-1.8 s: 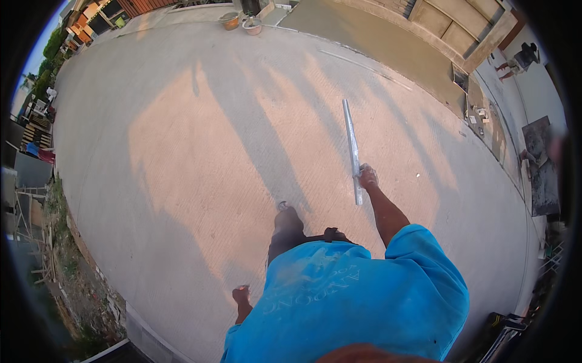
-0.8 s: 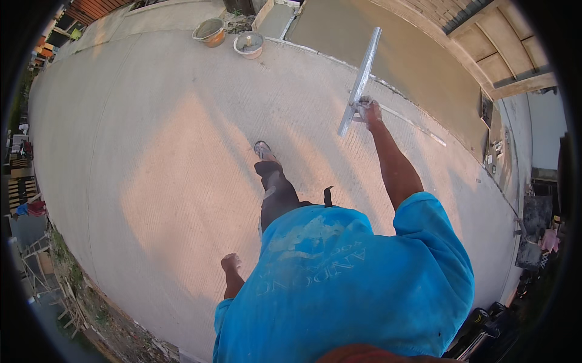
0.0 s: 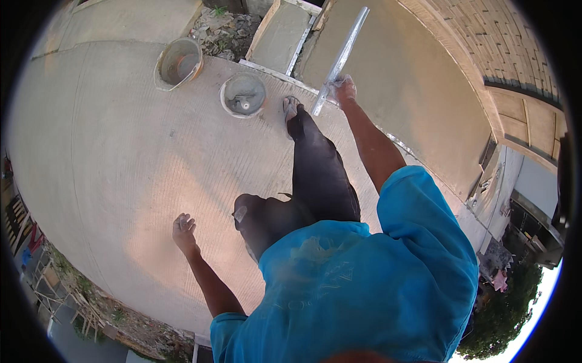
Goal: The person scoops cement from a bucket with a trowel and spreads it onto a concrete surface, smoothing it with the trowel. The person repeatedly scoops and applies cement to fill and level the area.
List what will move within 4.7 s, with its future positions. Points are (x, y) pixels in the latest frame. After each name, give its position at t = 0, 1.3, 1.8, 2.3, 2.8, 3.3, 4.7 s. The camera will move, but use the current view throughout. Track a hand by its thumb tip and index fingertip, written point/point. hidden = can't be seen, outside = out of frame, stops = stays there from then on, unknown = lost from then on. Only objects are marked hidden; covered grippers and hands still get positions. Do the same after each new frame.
aluminium straightedge bar: (340, 60) (303, 50) (297, 55) (300, 55) (302, 51) stops
left hand: (182, 217)/(184, 215) (201, 102)/(202, 107) (226, 110)/(227, 111) (225, 113)/(227, 110) (224, 106)/(225, 108) stops
right hand: (325, 89)/(334, 86) (297, 57)/(306, 57) (296, 52)/(302, 49) (297, 69)/(293, 63) (300, 67)/(295, 62) (298, 69)/(294, 62) (296, 70)/(294, 66)

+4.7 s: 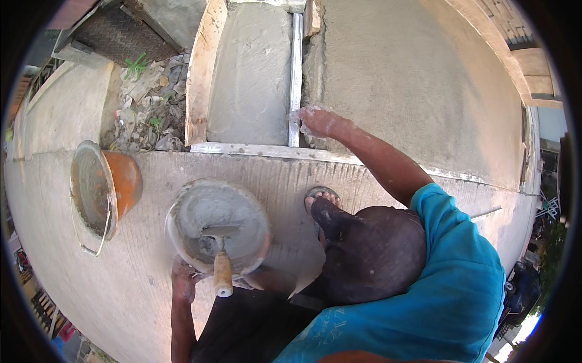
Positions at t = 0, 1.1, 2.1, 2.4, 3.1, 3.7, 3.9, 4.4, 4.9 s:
pale bucket of cement: (218, 228) (228, 214) (225, 219) (223, 220) (225, 214) (222, 219) (223, 218) (225, 223) (219, 225)
wooden-handled trowel: (221, 250) (229, 213) (250, 202) (221, 216) (270, 187) (277, 223) (273, 225) (269, 227) (237, 244)
left hand: (190, 263)/(192, 252) (204, 263)/(201, 249) (209, 261)/(202, 243) (203, 258)/(199, 241) (197, 248)/(195, 228) (201, 257)/(197, 242) (202, 258)/(199, 244) (200, 264)/(199, 250) (185, 259)/(188, 249)
right hand: (300, 128)/(292, 119) (271, 219)/(251, 206) (265, 208)/(255, 183) (267, 202)/(221, 199) (289, 187)/(270, 170) (288, 234)/(289, 214) (288, 236)/(293, 220) (288, 238)/(292, 220) (271, 257)/(262, 248)

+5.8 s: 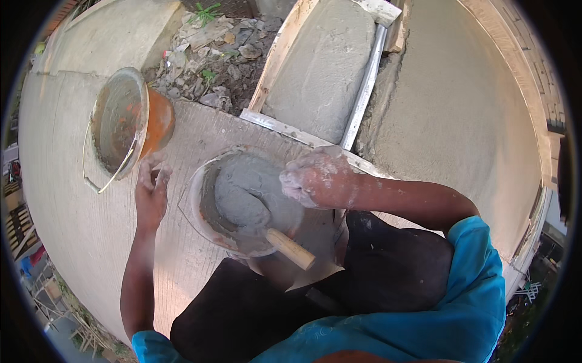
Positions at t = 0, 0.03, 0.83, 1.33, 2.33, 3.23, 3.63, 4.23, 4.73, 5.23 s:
wooden-handled trowel: (266, 232) (266, 232) (266, 232) (266, 232) (266, 232) (266, 232) (266, 232) (266, 232) (264, 218) (297, 179)
dirty scrap of cement-bag paper: (206, 34) (206, 34) (206, 34) (193, 32) (172, 28) (398, 130) (326, 60) (190, 75) stops
left hand: (166, 176)/(162, 168) (168, 156)/(164, 148) (192, 50)/(191, 56) (174, 40)/(173, 46) (148, 53)/(145, 53) (351, 122)/(352, 120) (250, 80)/(252, 72) (170, 155)/(167, 154) (209, 230)/(214, 224) (210, 222)/(211, 211)
right hand: (288, 192)/(285, 183) (292, 182)/(287, 172) (398, 170)/(402, 172) (398, 172)/(400, 174) (373, 142)/(376, 139) (460, 121)/(442, 111) (431, 104)/(421, 91) (323, 227)/(328, 205) (293, 236)/(303, 212) (322, 199)/(313, 168)

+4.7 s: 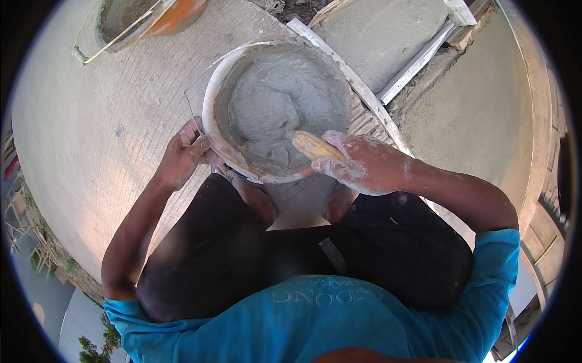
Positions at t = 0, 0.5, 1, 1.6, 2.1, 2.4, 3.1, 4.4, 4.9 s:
pale bucket of cement: (277, 112) (292, 101) (313, 103) (305, 102) (293, 99) stops
wooden-handled trowel: (295, 137) (366, 106) (323, 149) (342, 152) (421, 140) (429, 141) (400, 120) (416, 141) (434, 123)
left hand: (213, 132)/(218, 128) (230, 117)/(231, 107) (226, 114)/(223, 106) (215, 111)/(214, 104) (182, 119)/(178, 115) (317, 77)/(323, 63) (381, 88)/(385, 72) (378, 86)/(388, 71) (377, 85)/(387, 72)
right hand: (323, 169)/(333, 148) (376, 139)/(381, 104) (339, 171)/(332, 158) (362, 182)/(352, 157) (425, 173)/(415, 160) (412, 150)/(410, 148) (380, 127)/(397, 130) (419, 159)/(425, 151) (435, 136)/(442, 128)

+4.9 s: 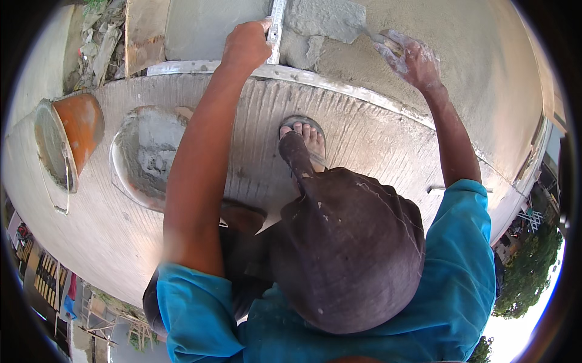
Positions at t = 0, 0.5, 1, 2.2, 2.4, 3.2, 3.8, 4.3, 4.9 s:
pale bucket of cement: (155, 158) (155, 158) (155, 158) (155, 158) (155, 158) (155, 158) (155, 158) (155, 158) (155, 172)
wooden-handled trowel: (366, 33) (355, 48) (358, 58) (353, 42) (381, 5) outside (425, 26) outside (131, 143)
left hand: (267, 43)/(269, 21) (271, 44)/(268, 22) (268, 43)/(270, 24) (262, 45)/(266, 23) (264, 44)/(267, 23) (269, 47)/(266, 25) (258, 42)/(260, 30) (104, 177)/(92, 165) (136, 192)/(143, 177)
right hand: (378, 46)/(385, 30) (370, 66)/(377, 47) (375, 76)/(379, 56) (374, 52)/(382, 37) (391, 29)/(399, 19) outside (423, 57)/(435, 53) (332, 12)/(352, 7) (183, 148)/(146, 145)

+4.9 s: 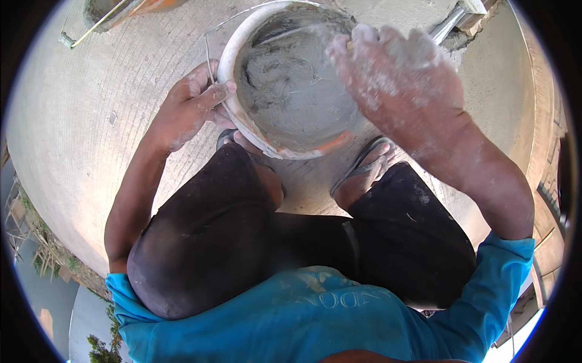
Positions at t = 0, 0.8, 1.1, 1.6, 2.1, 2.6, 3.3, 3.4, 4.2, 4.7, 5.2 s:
pale bucket of cement: (291, 80) (327, 85) (326, 80) (293, 74) stops
wooden-handled trowel: (320, 33) (363, 122) (380, 126) (465, 106) (456, 69) (474, 82) (465, 72) (467, 71) (469, 51) (454, 36) (474, 68)
left hand: (234, 80)/(239, 74) (275, 90)/(270, 80) (249, 85)/(245, 81) (190, 55)/(175, 40) (391, 68)/(390, 48) (392, 69)/(397, 51) (393, 74)/(396, 52) (392, 73)/(396, 52) (391, 71)/(399, 48) (385, 69)/(396, 46) (391, 71)/(400, 49)
right hand: (388, 93)/(357, 55) (381, 141)/(382, 122) (401, 144)/(389, 136) (468, 123)/(456, 114) (443, 69)/(448, 73) (468, 94)/(470, 91) (469, 83)/(473, 80) (471, 80)/(474, 78) (471, 57)/(463, 57) (452, 33)/(448, 35) (479, 78)/(471, 78)

